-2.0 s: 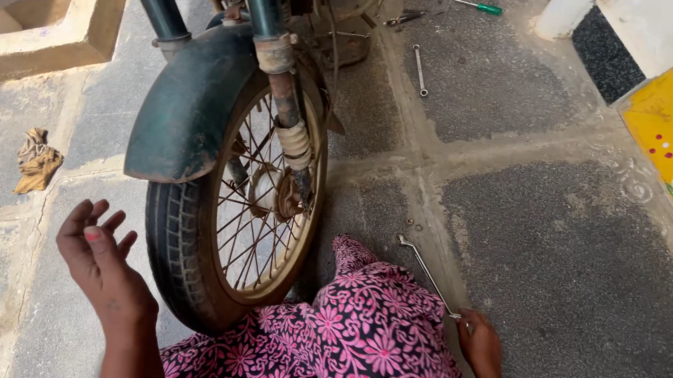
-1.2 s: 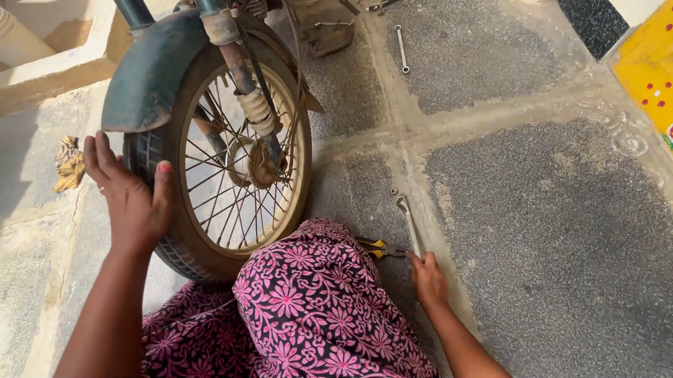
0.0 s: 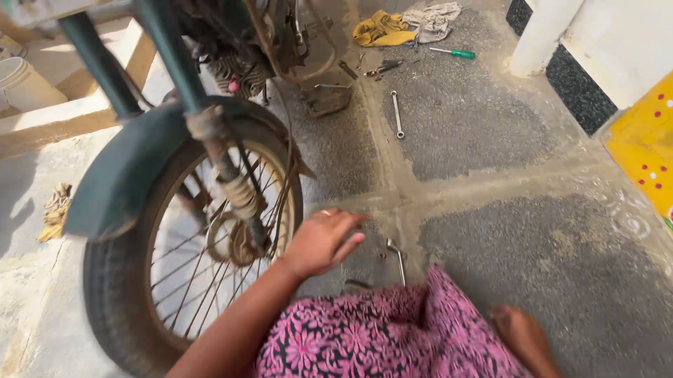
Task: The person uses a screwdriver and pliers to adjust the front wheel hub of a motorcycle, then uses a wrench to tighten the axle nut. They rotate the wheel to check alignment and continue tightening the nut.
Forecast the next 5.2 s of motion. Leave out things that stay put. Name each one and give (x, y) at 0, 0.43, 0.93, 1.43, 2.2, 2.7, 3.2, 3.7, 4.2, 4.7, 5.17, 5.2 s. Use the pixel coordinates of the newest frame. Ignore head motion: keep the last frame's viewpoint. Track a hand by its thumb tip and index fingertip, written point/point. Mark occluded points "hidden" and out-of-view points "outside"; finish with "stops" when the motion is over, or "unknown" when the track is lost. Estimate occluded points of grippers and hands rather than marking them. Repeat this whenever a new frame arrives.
green-handled screwdriver: (453, 53) (453, 53) (453, 53) (453, 53) (457, 72) (467, 133) (479, 213) (505, 210) (494, 206) (487, 294) (370, 249) (358, 247)
left hand: (360, 237)/(364, 216) (400, 189)/(375, 170) (415, 190)/(371, 168) (367, 211)/(360, 194) (369, 193)/(364, 184) (404, 201)/(364, 186) (405, 180)/(367, 171) (407, 174)/(377, 173) (376, 219)/(358, 211) (374, 296)/(370, 270) (308, 345)/(319, 318) (304, 348)/(315, 321)
right hand: (492, 312)/(492, 303) (488, 266)/(485, 248) unknown

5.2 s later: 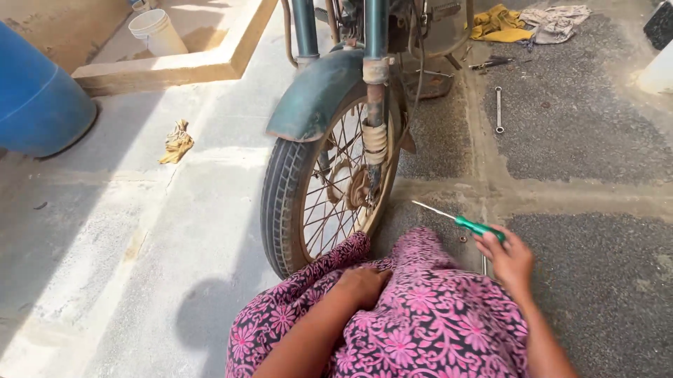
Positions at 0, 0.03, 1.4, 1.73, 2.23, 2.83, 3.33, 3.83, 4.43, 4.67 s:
green-handled screwdriver: (460, 220) (451, 216) (421, 199) (419, 197) (414, 193) (410, 194) stops
yellow and black pliers: hidden hidden (434, 261) (434, 261) (434, 261) (497, 244) (465, 233) (466, 233) (478, 239) (476, 232)
left hand: (382, 290)/(392, 272) (377, 292)/(387, 274) (359, 242)/(357, 240) (414, 218)/(427, 205) (411, 217)/(419, 209) stops
right hand: (490, 236)/(491, 226) (482, 232)/(484, 222) (441, 217)/(443, 208) (438, 222)/(441, 210) (439, 287)/(445, 263) (508, 249)/(486, 241) (460, 247)/(467, 238) (463, 249)/(462, 243) (510, 243)/(466, 231) (507, 236)/(471, 222)

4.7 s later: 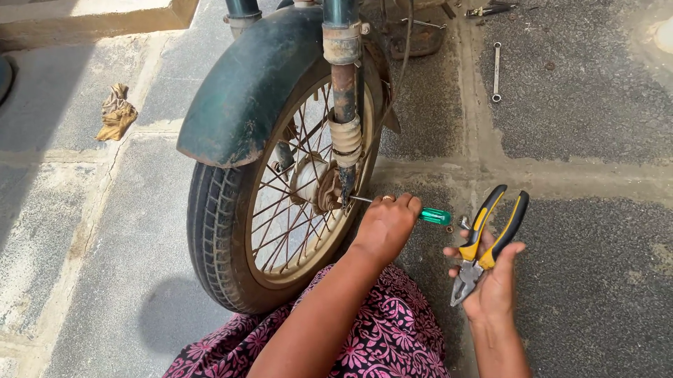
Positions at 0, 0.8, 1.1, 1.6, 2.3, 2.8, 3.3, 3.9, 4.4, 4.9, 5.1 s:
green-handled screwdriver: (402, 208) (402, 208) (401, 208) (400, 207) (400, 208) (399, 207) (400, 206) (403, 206) (401, 199) (416, 211) (427, 214)
yellow and black pliers: (486, 246) (491, 259) (473, 260) (456, 254) (489, 256) (452, 255) (482, 254) (434, 256) (412, 257) (392, 258) (383, 259)
left hand: (400, 219)/(409, 207) (399, 217)/(407, 208) (398, 218)/(407, 207) (395, 217)/(406, 205) (396, 218)/(404, 209) (395, 217)/(402, 208) (397, 215)/(403, 206) (403, 218)/(408, 208) (407, 210)/(409, 204) (419, 242)/(428, 224) (438, 245)/(447, 230)
right hand: (522, 245)/(476, 222) (525, 259)/(466, 259) (504, 261)/(450, 260) (492, 255)/(445, 259) (514, 272)/(463, 256) (487, 253)/(438, 258) (495, 253)/(446, 254) (447, 266)/(424, 267) (455, 283)/(468, 272) (385, 124)/(393, 111) (337, 141)/(346, 121)

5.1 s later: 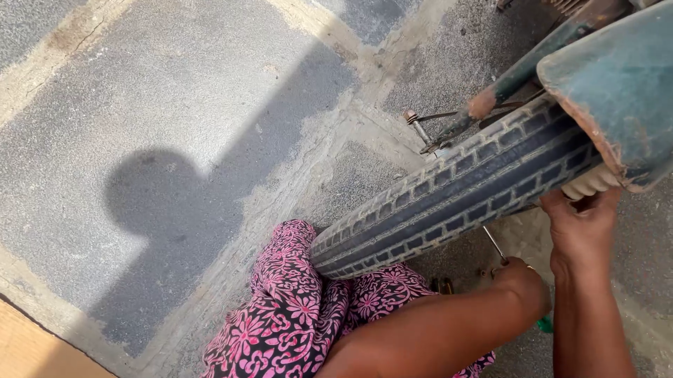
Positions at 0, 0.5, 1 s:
green-handled screwdriver: (516, 279) (518, 293) (520, 294)
spoked motorcycle front wheel: (452, 194) (461, 202) (464, 203)
left hand: (517, 314)/(525, 303) (510, 325)/(513, 312) (517, 333)/(517, 314)
right hand: (542, 188)/(574, 180) (540, 187)/(568, 177) (542, 188)/(578, 165)

